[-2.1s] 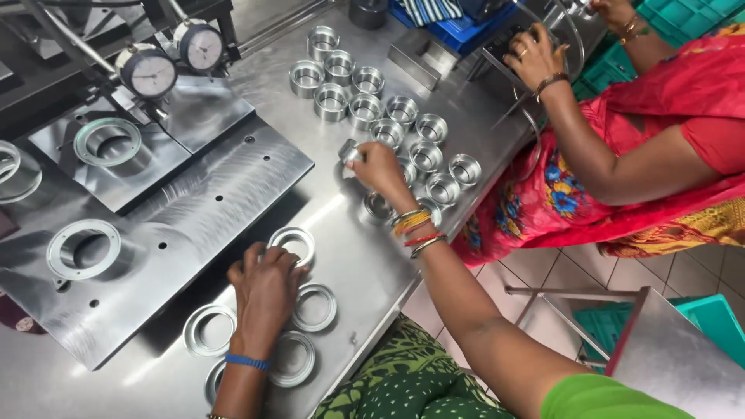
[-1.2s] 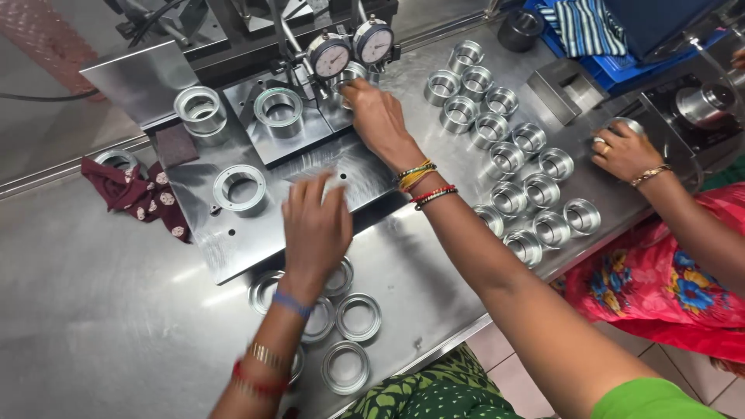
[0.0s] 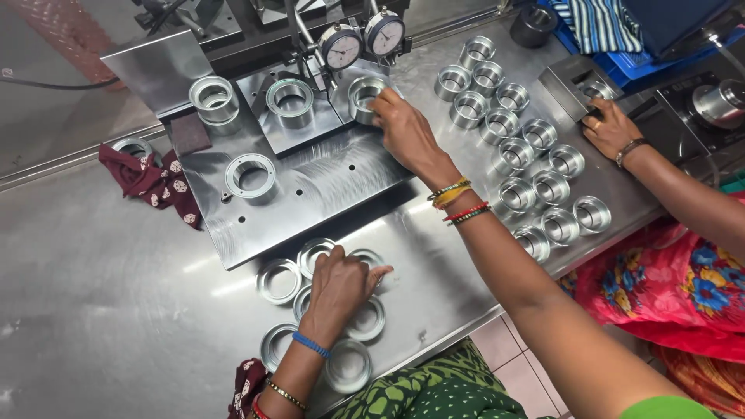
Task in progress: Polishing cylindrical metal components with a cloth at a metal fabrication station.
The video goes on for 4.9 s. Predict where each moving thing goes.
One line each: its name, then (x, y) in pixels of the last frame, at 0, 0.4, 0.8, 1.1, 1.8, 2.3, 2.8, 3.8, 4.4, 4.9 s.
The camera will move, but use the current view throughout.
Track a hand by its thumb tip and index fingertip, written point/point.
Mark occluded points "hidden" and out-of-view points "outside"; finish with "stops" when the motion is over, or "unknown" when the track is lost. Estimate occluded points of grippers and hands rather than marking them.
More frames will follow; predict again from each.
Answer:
shiny metal ring: (363, 265) (340, 284) stops
shiny metal ring: (368, 98) (364, 72) (368, 99) (413, 264) (379, 314) stops
shiny metal ring: (517, 194) (517, 194) (510, 196) (471, 167) (350, 85) (341, 110) (369, 250) (348, 259) stops
shiny metal ring: (513, 155) (513, 155) (513, 155) (513, 155) (513, 155) (488, 170) (392, 128) (339, 78) (398, 234) (386, 282)
shiny metal ring: hidden hidden hidden hidden (489, 137) (489, 137) (489, 137) (496, 131) (454, 136) (338, 117)
left hand: (393, 276)/(358, 282) (374, 150)/(364, 140) (369, 135)/(367, 117) (401, 287)/(403, 277) (361, 188)/(349, 195) (353, 142)/(351, 128) (383, 273)/(366, 267) (348, 98)/(351, 93) (401, 253)/(394, 245) (396, 306)/(386, 293)
right hand: (384, 119)/(370, 108) (382, 102)/(365, 85) (483, 218)/(496, 213) (467, 179)/(469, 180) (359, 108)/(341, 94) (468, 194)/(483, 174) (405, 142)/(399, 127) (465, 134)/(472, 112) (453, 143)/(458, 140) (353, 130)/(347, 119)

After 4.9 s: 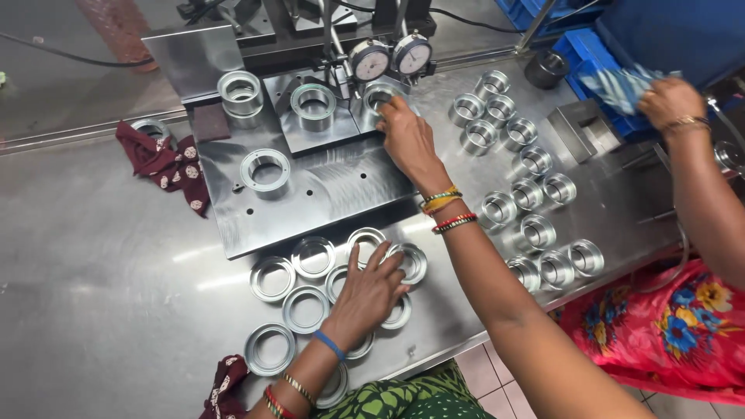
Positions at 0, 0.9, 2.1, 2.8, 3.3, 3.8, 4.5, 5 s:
shiny metal ring: (343, 285) (337, 280) (295, 276) stops
shiny metal ring: (367, 247) (367, 248) (326, 241) stops
shiny metal ring: (406, 264) (389, 285) (338, 278) stops
shiny metal ring: (382, 102) (464, 273) (389, 304) stops
shiny metal ring: (523, 276) (523, 276) (379, 95) (391, 145) (391, 258) (381, 265) stops
shiny metal ring: (498, 209) (498, 209) (498, 209) (491, 200) (422, 124) (379, 72) (421, 219) (383, 228)
shiny metal ring: (526, 194) (526, 194) (526, 194) (526, 194) (526, 194) (526, 194) (503, 189) (395, 100)
left hand: (407, 294)/(397, 283) (385, 321)/(371, 289) (353, 155)/(354, 143) (397, 167)/(391, 161) (417, 277)/(377, 282) (386, 126)/(381, 100) (419, 240)/(417, 227) (402, 204)/(378, 216)
right hand: (382, 125)/(377, 114) (456, 288)/(451, 276) (386, 115)/(379, 104) (475, 221)/(486, 206) (431, 143)/(426, 127) (377, 97)/(370, 78) (489, 195)/(498, 188) (400, 124)/(395, 112)

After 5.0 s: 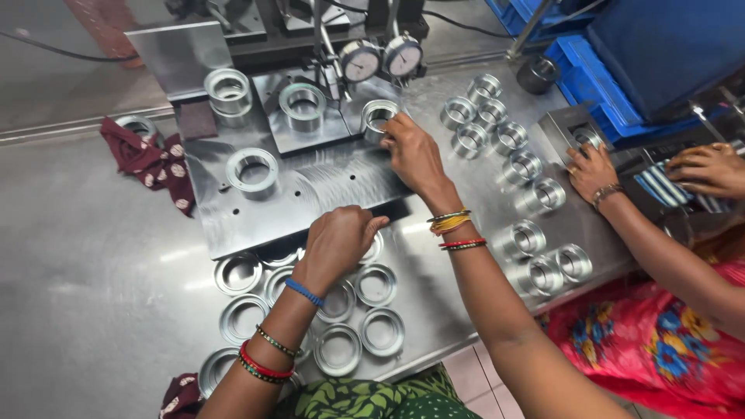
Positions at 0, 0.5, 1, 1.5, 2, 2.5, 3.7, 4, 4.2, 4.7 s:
shiny metal ring: (369, 246) (344, 253) stops
shiny metal ring: (380, 118) (355, 77) (422, 275) (400, 324) stops
shiny metal ring: (459, 113) (444, 100) (448, 157) (361, 102) (346, 99) (399, 254) (383, 287) stops
shiny metal ring: (527, 239) (527, 239) (527, 239) (527, 239) (510, 236) (497, 233) (341, 137) (406, 255) (373, 244) (361, 255)
shiny metal ring: (544, 276) (544, 276) (544, 276) (544, 276) (544, 276) (544, 276) (544, 276) (514, 291) (515, 292) (442, 226)
left hand: (388, 221)/(364, 233) (354, 124)/(363, 87) (411, 297)/(411, 289) (393, 225)/(370, 234) (346, 129)/(350, 116) (405, 279)/(390, 273) (346, 163)/(348, 155) (405, 275)/(405, 259) (382, 262)/(382, 254) (394, 328)/(386, 271)
right hand: (386, 141)/(382, 129) (428, 106)/(430, 94) (448, 172)/(449, 173) (375, 125)/(358, 111) (481, 214)/(502, 199) (487, 238)/(501, 239) (474, 270)/(487, 248) (504, 284)/(530, 260) (502, 295)/(522, 277) (451, 228)/(449, 218)

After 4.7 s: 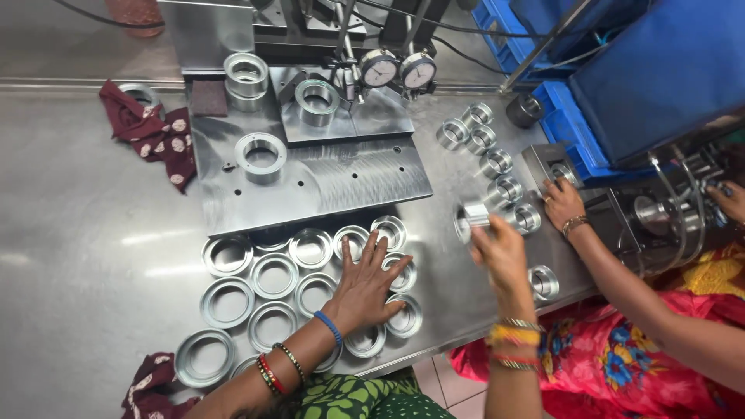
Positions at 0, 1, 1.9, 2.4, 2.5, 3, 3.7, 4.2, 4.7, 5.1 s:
maroon patterned cloth: (154, 388) (154, 388) (154, 388) (154, 388) (154, 388) (154, 388) (154, 388) (154, 388) (208, 399) (249, 387)
shiny metal ring: (471, 221) (391, 106) (427, 282) stops
shiny metal ring: (541, 283) (541, 283) (542, 303) (506, 266) (486, 240) (379, 121) (422, 198) (411, 245) (344, 277) (344, 277)
left hand: (406, 310)/(407, 256) (417, 292)/(400, 264) (403, 314)/(413, 272) (402, 307)/(405, 264) (403, 308)/(405, 266) (406, 304)/(402, 263) (408, 295)/(391, 266) (408, 300)/(392, 271) (181, 379)/(163, 378) (197, 355)/(202, 348)
right hand: (473, 229)/(472, 220) (395, 129)/(394, 119) (526, 292)/(535, 280) (504, 272)/(513, 266) (489, 245)/(490, 240) (385, 140)/(383, 128) (430, 210)/(432, 201) (425, 251)/(420, 248) (326, 279)/(319, 272) (249, 393)/(247, 368)

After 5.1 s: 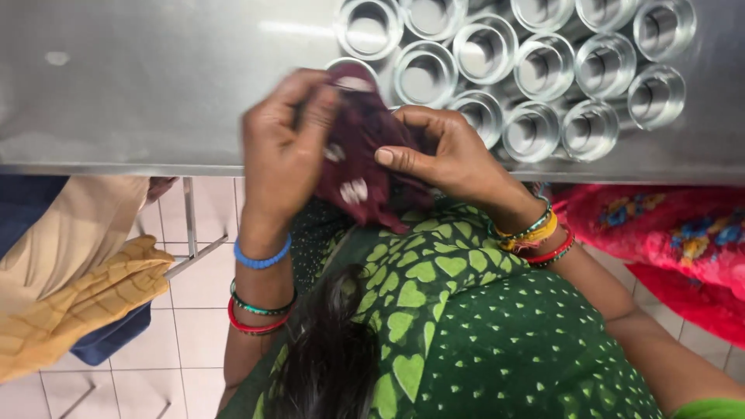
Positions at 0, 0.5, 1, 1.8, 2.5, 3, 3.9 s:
maroon patterned cloth: (361, 151) (385, 134) (540, 136) (381, 90) (402, 111) (483, 93) (453, 114)
shiny metal ring: (350, 72) (350, 72) (331, 90) (373, 133) (335, 90) (260, 115) (246, 40)
shiny metal ring: (388, 146) (388, 146) (388, 146) (388, 146) (388, 146) (388, 146) (419, 131)
left hand: (334, 88)/(336, 83) (378, 113)/(384, 130) (317, 133)/(338, 109) (395, 168)/(392, 151) (351, 116)/(316, 32) (256, 106)/(256, 82) (425, 178)/(420, 151)
right hand: (383, 161)/(377, 131) (422, 144)/(424, 69) (513, 104)/(513, 82) (374, 140)/(371, 79) (386, 131)/(400, 56) (465, 87)/(484, 53) (424, 135)/(412, 87)

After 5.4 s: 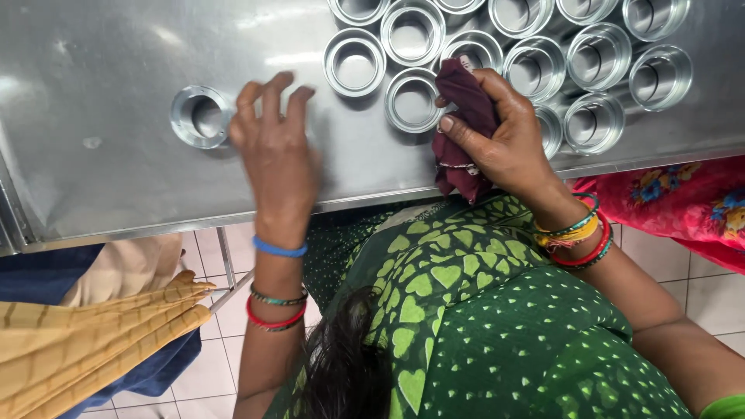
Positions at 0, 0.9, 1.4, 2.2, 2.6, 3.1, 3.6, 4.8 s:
maroon patterned cloth: (463, 128) (387, 123) (436, 134) (487, 117) (399, 118) (395, 120) (426, 133) (483, 114)
shiny metal ring: (354, 63) (390, 164) (384, 126) (273, 88) stops
shiny metal ring: (416, 100) (416, 100) (410, 104) (400, 111) (379, 125) (390, 163) (373, 116) (287, 115)
shiny metal ring: (467, 133) (467, 133) (467, 133) (467, 133) (467, 133) (467, 133) hidden (373, 125)
left hand: (288, 132)/(308, 94) (407, 191)/(403, 172) (372, 157)/(370, 104) (385, 153)/(407, 125) (389, 156)/(389, 128) (417, 186)/(411, 160) (368, 147)/(350, 76) (392, 163)/(385, 143)
right hand: (443, 121)/(450, 88) (417, 156)/(380, 106) (416, 152)/(417, 90) (469, 110)/(480, 74) (425, 134)/(404, 94) (383, 162)/(383, 115) (402, 153)/(407, 91) (470, 131)/(472, 87)

